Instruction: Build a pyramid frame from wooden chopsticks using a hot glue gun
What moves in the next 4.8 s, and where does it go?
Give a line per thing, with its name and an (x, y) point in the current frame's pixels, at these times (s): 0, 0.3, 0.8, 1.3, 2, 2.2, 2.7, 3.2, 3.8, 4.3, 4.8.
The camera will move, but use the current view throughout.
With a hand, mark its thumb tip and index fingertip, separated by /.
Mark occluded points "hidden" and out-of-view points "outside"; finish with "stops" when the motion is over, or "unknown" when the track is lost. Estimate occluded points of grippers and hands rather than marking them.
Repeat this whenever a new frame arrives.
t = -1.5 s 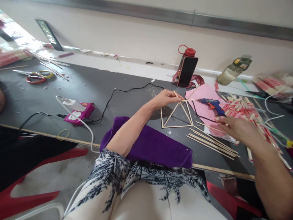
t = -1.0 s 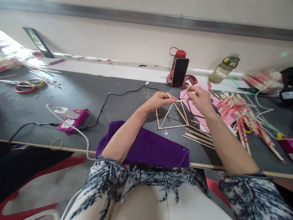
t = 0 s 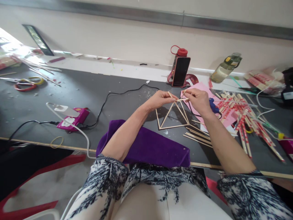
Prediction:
chopstick pyramid frame: (174, 112) (174, 112) (170, 109) (170, 110) (171, 110) (171, 110) (170, 111) (166, 99) (165, 93) (167, 97) (172, 96)
left hand: (177, 101)/(178, 101) (177, 101)/(178, 101) (173, 96)/(174, 96) (174, 97)/(176, 97) (176, 96)/(178, 97) (176, 97)/(177, 98) (177, 98)/(178, 98) (168, 84)/(170, 85) (162, 74)/(166, 76) (168, 82)/(171, 84) (169, 79)/(172, 81)
right hand: (185, 94)/(181, 93) (186, 93)/(182, 93) (188, 112)/(186, 110) (189, 112)/(186, 109) (189, 110)/(186, 107) (189, 111)/(187, 108) (189, 111)/(186, 111) (178, 135)/(175, 134) (162, 116)/(155, 112) (183, 103)/(179, 102) (179, 98)/(177, 95)

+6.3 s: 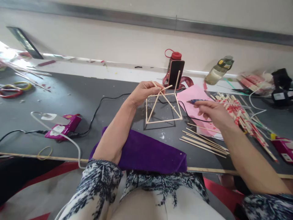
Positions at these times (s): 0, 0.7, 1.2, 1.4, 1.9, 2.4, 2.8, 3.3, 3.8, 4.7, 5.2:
chopstick pyramid frame: (163, 104) (166, 108) (167, 114) (168, 114) (167, 115) (167, 114) (167, 114) stops
left hand: (162, 90)/(165, 91) (167, 95)/(170, 97) (171, 103)/(172, 104) (170, 102)/(172, 103) (170, 102)/(171, 103) (170, 103)/(172, 103) (171, 103)/(173, 103) (170, 98)/(173, 100) stops
right hand: (199, 107)/(196, 103) (220, 81)/(222, 75) (187, 104)/(186, 98) (184, 103)/(183, 98) (182, 104)/(179, 105) (185, 101)/(182, 97) (182, 102)/(180, 98) (183, 104)/(181, 100) (173, 108)/(171, 106) (189, 111)/(188, 109) (182, 113)/(180, 112)

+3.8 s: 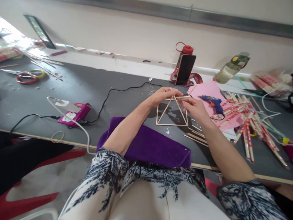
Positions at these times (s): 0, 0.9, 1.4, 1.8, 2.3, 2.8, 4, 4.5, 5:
right hand: (181, 103)/(178, 102) (196, 108)/(195, 106) (189, 109)/(187, 109) (180, 112)/(179, 112) (182, 112)/(181, 112) (181, 113)/(180, 112) (196, 115)/(193, 113) (187, 107)/(184, 105) (180, 105)/(182, 105)

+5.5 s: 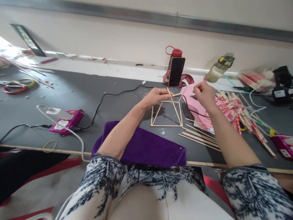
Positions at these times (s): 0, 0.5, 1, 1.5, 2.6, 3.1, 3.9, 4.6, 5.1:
right hand: (196, 89)/(194, 89) (191, 98)/(189, 97) (182, 107)/(180, 106) (174, 98)/(173, 94) (174, 98)/(172, 96) (189, 109)/(186, 104) (177, 123)/(173, 122) (178, 114)/(174, 114) (179, 119)/(175, 119)

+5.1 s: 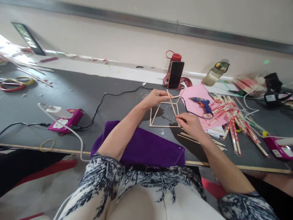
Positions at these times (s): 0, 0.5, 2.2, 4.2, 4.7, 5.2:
blue hot glue gun: (203, 103) (203, 103) (209, 96) (207, 97) stops
pink paper sheet: (197, 105) (197, 105) (196, 98) (201, 103) stops
right hand: (178, 120)/(175, 120) (180, 123)/(177, 124) (211, 101)/(210, 102) (208, 97)/(208, 100) (206, 98)/(206, 100) (207, 101)/(211, 101)

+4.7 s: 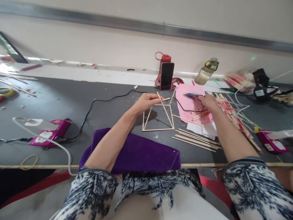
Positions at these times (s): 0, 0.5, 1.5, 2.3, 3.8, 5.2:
bunch of bare wooden chopsticks: (196, 140) (196, 140) (196, 139) (195, 137) (192, 130) (196, 130)
right hand: (198, 97)/(198, 100) (200, 100)/(203, 100) (210, 139)/(209, 139) (208, 145)/(207, 144) (202, 139)/(202, 138) (202, 131)/(201, 134)

